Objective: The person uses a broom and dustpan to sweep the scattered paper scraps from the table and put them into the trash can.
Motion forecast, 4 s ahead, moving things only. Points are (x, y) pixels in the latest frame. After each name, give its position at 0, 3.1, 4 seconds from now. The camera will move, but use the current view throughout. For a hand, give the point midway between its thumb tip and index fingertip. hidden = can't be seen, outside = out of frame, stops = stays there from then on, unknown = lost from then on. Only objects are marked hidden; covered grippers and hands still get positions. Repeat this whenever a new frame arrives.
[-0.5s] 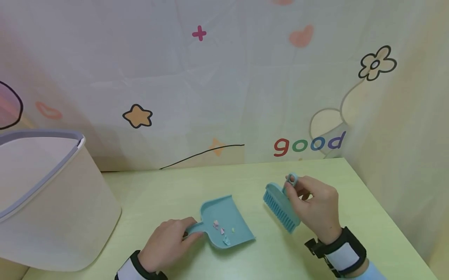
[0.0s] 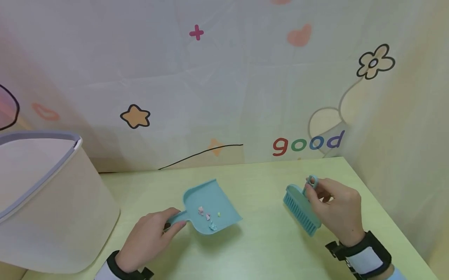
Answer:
light blue dustpan: (210, 208) (78, 142) (223, 211)
light blue hand broom: (303, 208) (315, 216) (265, 202)
left hand: (192, 217) (74, 179) (207, 221)
right hand: (306, 183) (316, 195) (263, 195)

